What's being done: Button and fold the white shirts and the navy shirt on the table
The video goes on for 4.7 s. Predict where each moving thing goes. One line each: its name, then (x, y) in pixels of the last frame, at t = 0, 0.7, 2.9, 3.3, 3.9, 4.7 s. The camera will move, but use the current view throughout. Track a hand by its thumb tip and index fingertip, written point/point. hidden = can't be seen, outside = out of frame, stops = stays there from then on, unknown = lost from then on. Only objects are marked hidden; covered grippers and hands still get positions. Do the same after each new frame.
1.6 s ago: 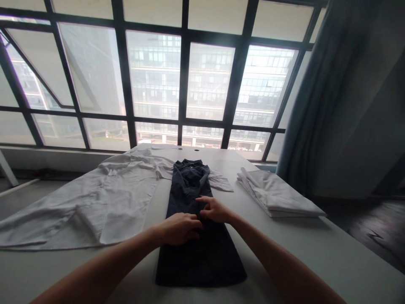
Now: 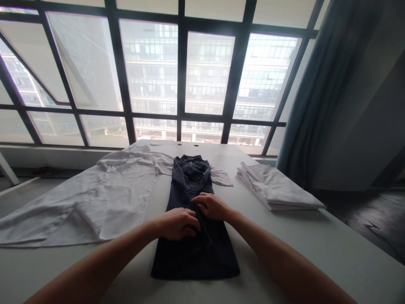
navy button-up shirt: (194, 216) (193, 215) (193, 192) (193, 188) stops
left hand: (194, 236)/(200, 235) (192, 241)/(195, 239) (186, 171)/(181, 172) unknown
right hand: (200, 206)/(191, 202) (200, 215)/(192, 206) (177, 232)/(179, 217) (176, 220)/(176, 217) (174, 221)/(176, 217) (178, 217)/(170, 209)

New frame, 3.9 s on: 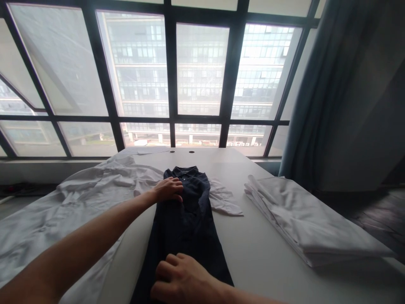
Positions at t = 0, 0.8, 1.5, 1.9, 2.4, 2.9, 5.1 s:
navy button-up shirt: (185, 228) (184, 222) (184, 234) (186, 241) (185, 242) (181, 249) (186, 233)
left hand: (183, 200)/(179, 194) (170, 169)/(171, 167) (214, 200)/(198, 206) (198, 207)/(200, 207) (203, 195)/(201, 192) (199, 206)/(198, 193) (205, 181)/(202, 175)
right hand: outside/(154, 294) (155, 303)/(142, 286) outside/(140, 303) outside outside (186, 277)/(192, 278) outside/(160, 293)

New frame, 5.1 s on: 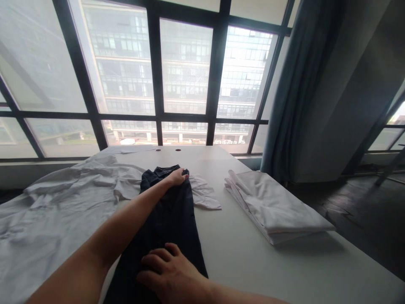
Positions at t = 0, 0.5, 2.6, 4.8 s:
navy button-up shirt: (167, 226) (159, 277) (169, 254) (169, 251)
left hand: (187, 177)/(185, 172) (147, 264)/(156, 236) (151, 219)/(149, 213) (134, 229)/(131, 217)
right hand: outside/(137, 283) (150, 283)/(146, 261) (180, 203)/(183, 201) (190, 225)/(203, 230)

